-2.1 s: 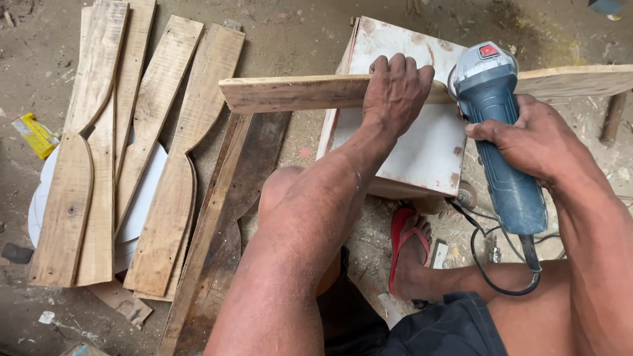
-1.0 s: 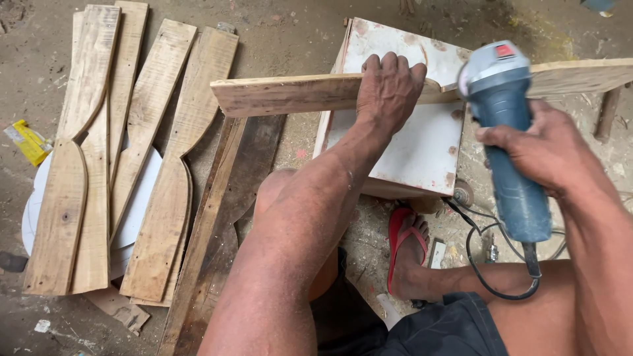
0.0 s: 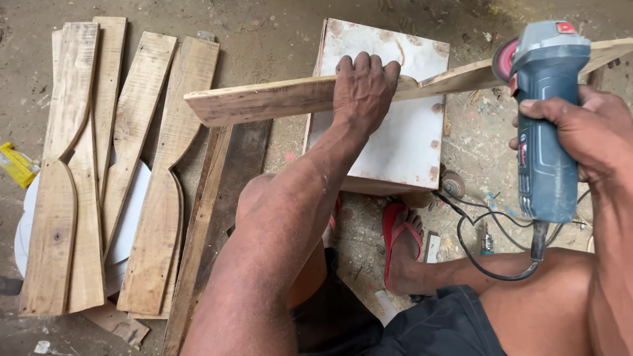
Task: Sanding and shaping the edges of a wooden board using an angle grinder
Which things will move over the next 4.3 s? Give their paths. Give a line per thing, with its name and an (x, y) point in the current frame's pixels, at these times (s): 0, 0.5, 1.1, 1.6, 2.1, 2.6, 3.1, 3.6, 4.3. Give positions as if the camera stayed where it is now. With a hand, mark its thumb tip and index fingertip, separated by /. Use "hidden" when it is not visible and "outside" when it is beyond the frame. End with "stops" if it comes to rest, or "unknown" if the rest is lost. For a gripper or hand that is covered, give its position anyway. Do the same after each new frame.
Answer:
blue angle grinder: (547, 121) (502, 124) (552, 119) (602, 115) (604, 112) (600, 113) outside outside (584, 131)
left hand: (374, 78)/(376, 79) (370, 77)/(372, 80) (378, 80)/(378, 81) (377, 78)/(376, 78) (376, 82)/(377, 79) (364, 85)/(371, 79) (364, 93)/(367, 59) (369, 90)/(370, 60) (373, 81)/(372, 77)
right hand: (531, 111)/(537, 99) (481, 127)/(502, 98) (535, 110)/(547, 87) (592, 98)/(593, 92) (594, 97)/(593, 92) (588, 105)/(579, 90) outside outside (568, 122)/(571, 106)

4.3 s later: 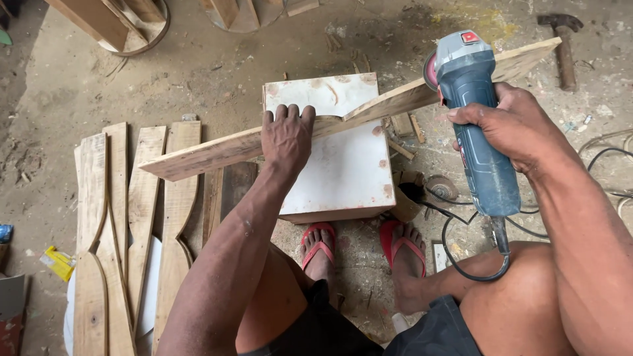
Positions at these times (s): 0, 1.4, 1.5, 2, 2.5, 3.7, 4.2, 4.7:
blue angle grinder: (477, 121) (521, 113) (523, 112) (564, 111) (573, 117) (413, 103) (402, 112) (392, 122)
left hand: (303, 124)/(302, 120) (301, 126)/(301, 122) (297, 130)/(299, 124) (308, 133)/(298, 118) (299, 133)/(301, 104) (304, 115)/(301, 116) stops
right hand: (457, 118)/(462, 102) (504, 102)/(511, 101) (507, 104)/(514, 103) (553, 94)/(557, 94) (573, 100)/(569, 72) (390, 93)/(404, 89) (376, 102)/(397, 111) (364, 119)/(385, 108)

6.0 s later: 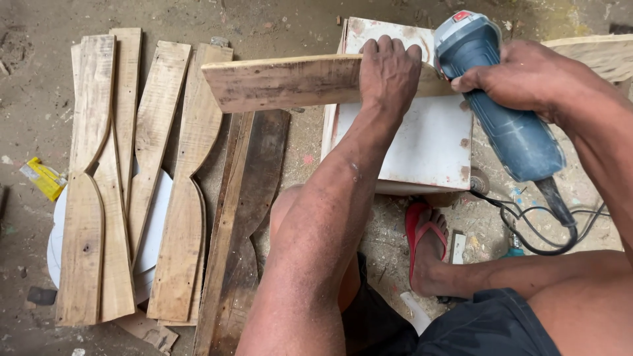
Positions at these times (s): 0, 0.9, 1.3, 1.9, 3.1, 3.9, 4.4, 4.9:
blue angle grinder: (494, 96) outside outside outside outside outside (564, 132) (505, 127)
wooden board with curved notched edge: (430, 82) (432, 84) (428, 84) (435, 93) (444, 93) (422, 86) (425, 86) (420, 82)
left hand: (402, 67)/(397, 63) (387, 63)/(402, 47) (387, 86)/(393, 49) (396, 65)/(393, 64) (396, 81)/(399, 76) (379, 92)/(385, 56) (379, 91)/(384, 56) (378, 64)/(386, 54)
right hand: (464, 86)/(475, 89) outside outside (630, 92)/(619, 79) outside outside (548, 147)/(550, 113) (488, 146)/(493, 96)

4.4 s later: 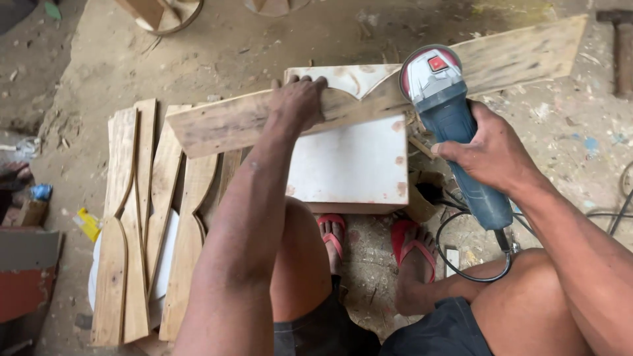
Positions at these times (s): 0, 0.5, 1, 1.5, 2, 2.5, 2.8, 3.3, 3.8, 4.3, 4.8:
blue angle grinder: (458, 136) (411, 138) (434, 126) (528, 96) (620, 70) (576, 107) (439, 142) (395, 161) (466, 134) (555, 69) (554, 77)
wooden board with curved notched edge: (363, 109) (358, 107) (362, 107) (362, 107) (359, 106) (356, 116) (344, 121) (351, 121) (354, 114) stops
left hand: (322, 119)/(323, 89) (318, 97)/(326, 88) (320, 91)/(324, 86) (317, 93)/(322, 89) (324, 107)/(316, 90) (318, 124)/(321, 117) (332, 136)/(331, 147) (339, 136)/(334, 142) (340, 139)/(333, 140) (336, 142)/(335, 127) (359, 152)/(335, 120)
right hand: (443, 152)/(448, 121) (397, 156)/(400, 113) (420, 138)/(423, 109) (514, 94)/(522, 77) (617, 54)/(624, 55) (557, 113)/(577, 87) (419, 155)/(437, 119) (380, 176)/(391, 139) (449, 133)/(463, 111) (542, 65)/(560, 48) (535, 79)/(556, 53)

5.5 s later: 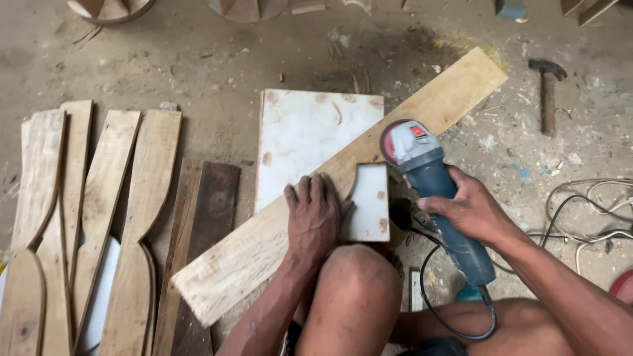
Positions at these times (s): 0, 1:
blue angle grinder: (440, 200) (553, 161)
wooden board with curved notched edge: (349, 158) (364, 156)
left hand: (351, 201)/(325, 175) (286, 250)/(327, 206)
right hand: (415, 205)/(423, 175) (537, 174)/(555, 141)

